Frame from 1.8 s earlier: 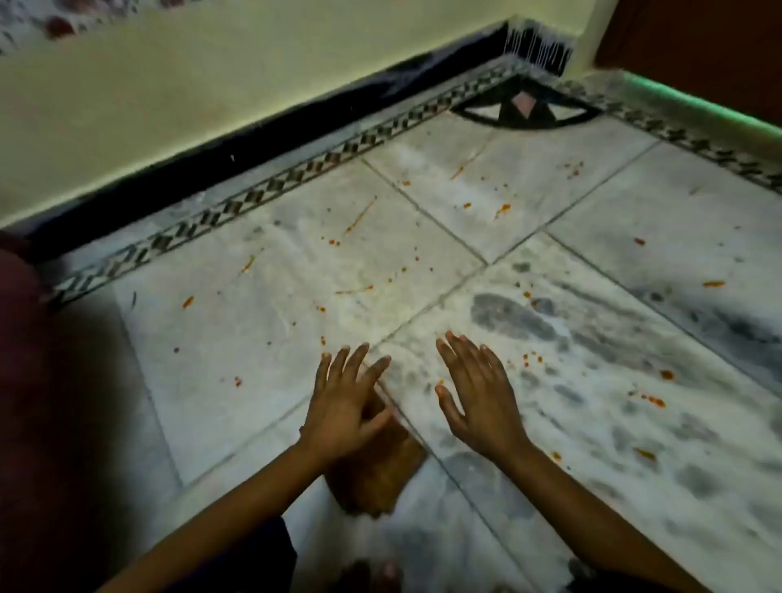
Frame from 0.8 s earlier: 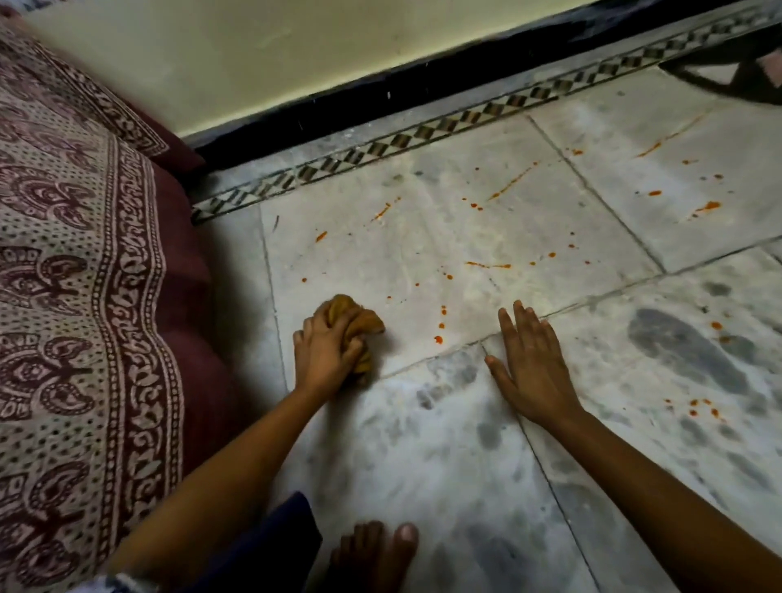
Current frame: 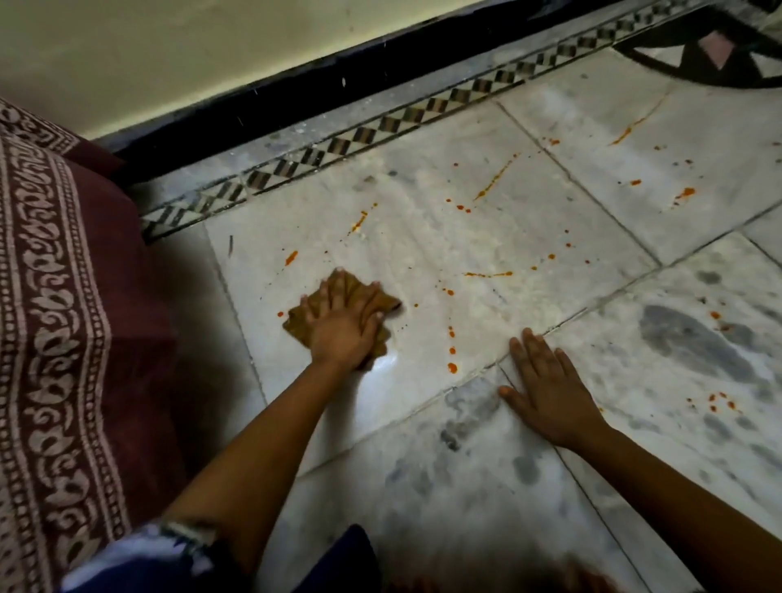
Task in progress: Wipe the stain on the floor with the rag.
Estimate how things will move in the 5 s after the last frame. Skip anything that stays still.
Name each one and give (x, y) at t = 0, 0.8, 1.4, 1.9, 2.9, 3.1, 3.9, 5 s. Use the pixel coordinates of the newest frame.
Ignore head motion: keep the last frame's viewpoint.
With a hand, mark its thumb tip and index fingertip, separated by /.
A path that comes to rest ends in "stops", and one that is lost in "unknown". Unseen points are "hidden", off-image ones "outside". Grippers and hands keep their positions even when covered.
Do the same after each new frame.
brown rag: (342, 318) (430, 365) (382, 347) (423, 338) (347, 354) (279, 357) (283, 261) (308, 227)
left hand: (380, 311)/(372, 280) (461, 377)/(469, 344) (417, 358)/(413, 320) (453, 355)/(461, 322) (393, 370)/(387, 328) (320, 340)/(295, 316) (319, 264)/(292, 235) (335, 230)/(320, 205)
right hand: (506, 387)/(517, 333) (501, 355)/(515, 322) (501, 354)/(516, 320) (516, 321)/(536, 307) (414, 313)/(423, 279) (390, 312)/(396, 277) (384, 287)/(394, 252) (385, 287)/(393, 252)

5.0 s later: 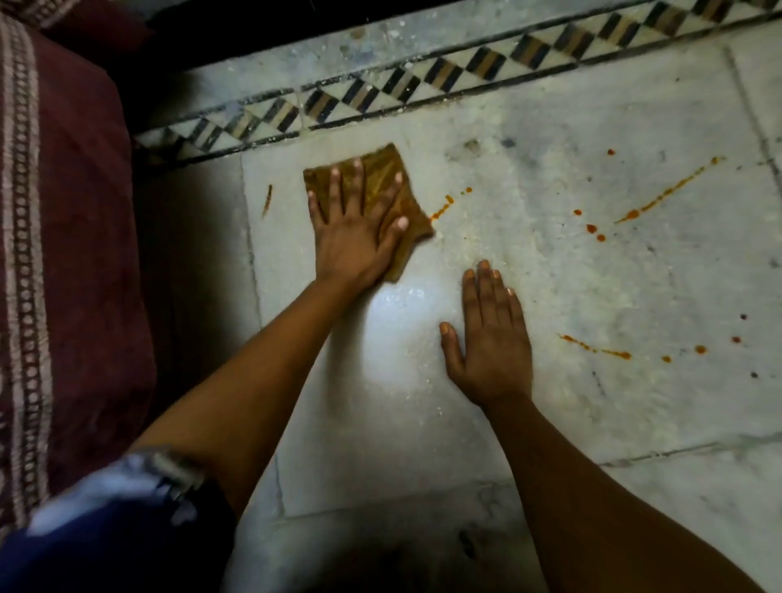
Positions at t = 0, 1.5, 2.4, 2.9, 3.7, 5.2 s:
brown rag: (367, 210) (400, 154) (528, 368) (573, 384) (697, 326) (601, 223)
left hand: (402, 220)/(391, 175) (446, 159)/(433, 110) (580, 417)/(588, 344) (610, 431)/(643, 382) (772, 352)/outside (649, 233)/(667, 192)
right hand: (446, 320)/(472, 271) (449, 319)/(497, 271) (696, 435)/(768, 414) (690, 430)/(765, 409) (724, 438)/outside (703, 320)/(765, 295)

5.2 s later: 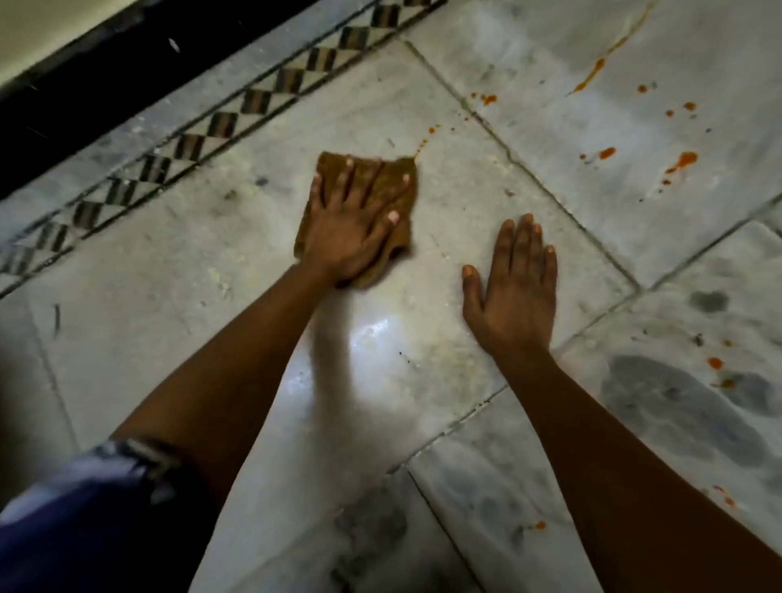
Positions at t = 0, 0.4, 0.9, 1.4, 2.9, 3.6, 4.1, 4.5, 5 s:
brown rag: (358, 216) (319, 249) (306, 248) (388, 116) (453, 185) (410, 114) (350, 114) (359, 243) (455, 262)
left hand: (395, 210)/(399, 169) (349, 246)/(355, 203) (338, 249)/(342, 203) (423, 95)/(424, 60) (484, 181)/(498, 151) (447, 101)/(434, 70) (404, 105)/(366, 64) (406, 237)/(390, 199) (507, 206)/(494, 176)
right hand: (471, 264)/(513, 221) (471, 263)/(510, 222) (471, 265)/(509, 223) (471, 267)/(509, 225) (471, 265)/(507, 228) (471, 265)/(508, 224) (470, 266)/(506, 223) (470, 268)/(505, 231) (644, 301)/(675, 226)

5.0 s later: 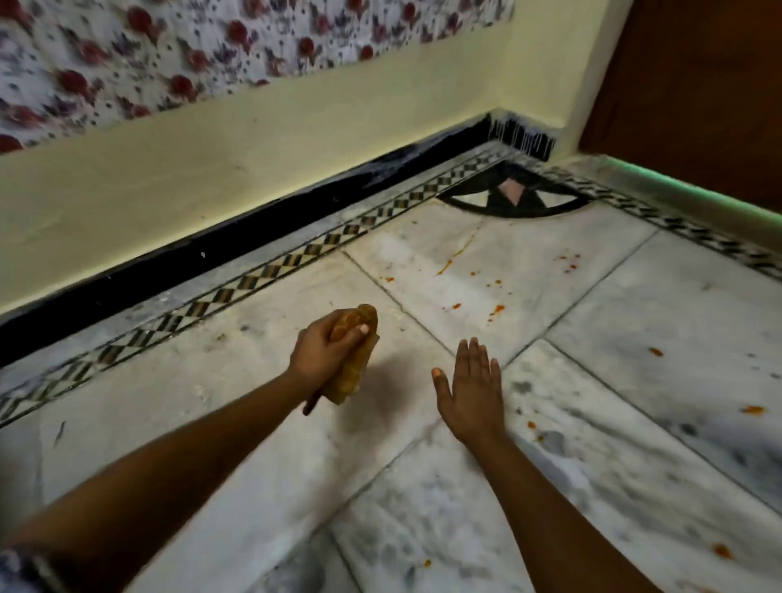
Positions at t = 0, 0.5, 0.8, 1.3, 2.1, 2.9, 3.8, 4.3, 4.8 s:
brown rag: (346, 355) (369, 290) (383, 275) (388, 266) (388, 248) (430, 257) (458, 243) (455, 247) (475, 246)
left hand: (367, 325)/(363, 313) (379, 259)/(365, 248) (400, 269)/(386, 257) (407, 259)/(397, 244) (409, 248)/(398, 231) (452, 260)/(449, 245) (479, 248)/(481, 232) (477, 250)/(477, 238) (496, 246)/(496, 233)
right hand: (439, 368)/(465, 337) (488, 360)/(519, 337) (484, 340)/(515, 322) (491, 327)/(526, 315) (494, 327)/(528, 315) (494, 329)/(526, 317) stops

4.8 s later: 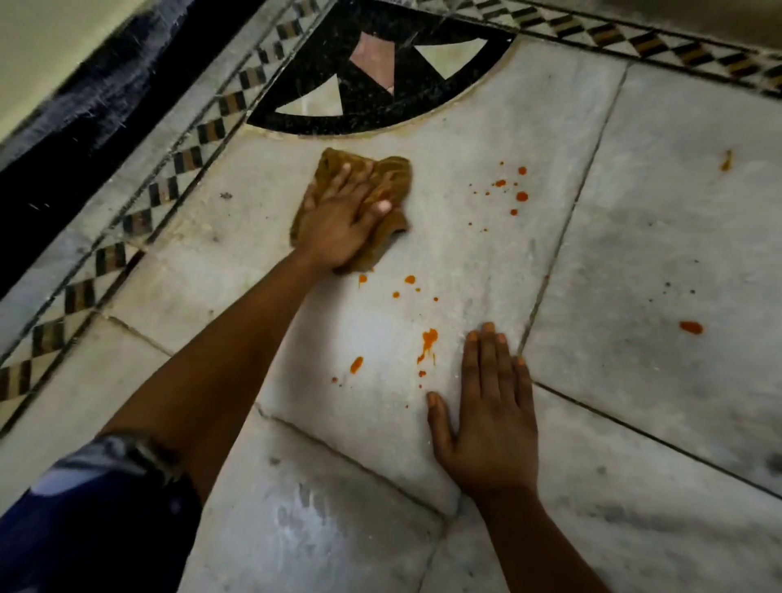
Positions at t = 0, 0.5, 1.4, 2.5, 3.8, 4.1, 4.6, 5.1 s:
brown rag: (352, 209) (345, 218) (321, 272) (356, 284) (415, 319) (360, 292) (431, 222) (487, 210)
left hand: (387, 201)/(379, 167) (378, 221)/(377, 181) (353, 279)/(352, 232) (398, 267)/(383, 225) (462, 316)/(455, 267) (403, 278)/(399, 235) (472, 204)/(470, 166) (535, 214)/(543, 174)
right hand: (435, 388)/(475, 336) (436, 386)/(476, 333) (435, 385)/(479, 331) (490, 371)/(532, 313) (501, 371)/(532, 313) (541, 335)/(575, 272) (534, 322)/(565, 270) (533, 322)/(565, 269)

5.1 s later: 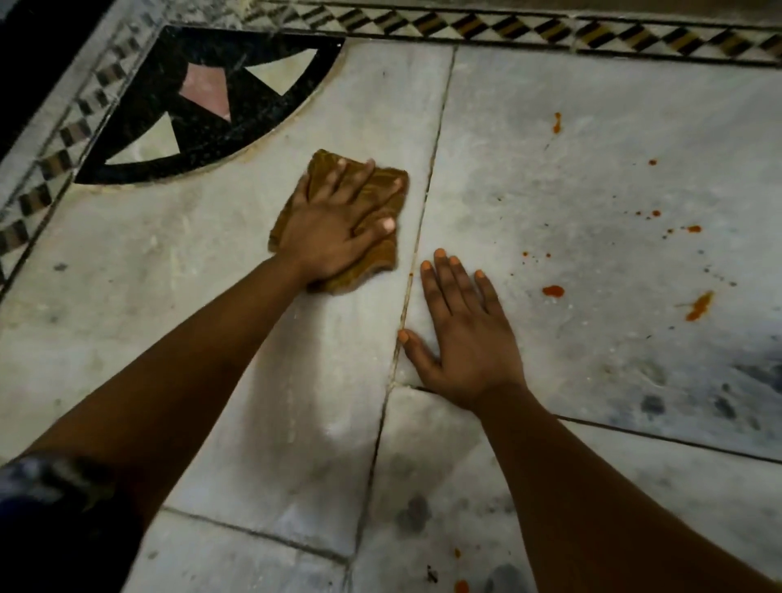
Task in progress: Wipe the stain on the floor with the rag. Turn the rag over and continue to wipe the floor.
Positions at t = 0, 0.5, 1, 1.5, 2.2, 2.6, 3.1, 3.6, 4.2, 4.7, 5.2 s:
brown rag: (340, 221) (294, 205) (269, 239) (304, 264) (238, 205) (266, 307) (278, 339) outside outside outside hidden
left hand: (384, 215)/(388, 173) (334, 191)/(329, 154) (306, 221)/(301, 179) (352, 256)/(344, 208) (274, 178)/(251, 153) (310, 304)/(308, 261) (321, 318)/(311, 291) (245, 574)/(299, 520) unknown
right hand: (403, 325)/(428, 262) (403, 326)/(428, 263) (403, 323)/(429, 262) (403, 324)/(420, 266) (403, 325)/(421, 266) (403, 326)/(420, 266) (404, 335)/(418, 263) (482, 544)/(477, 423) unknown

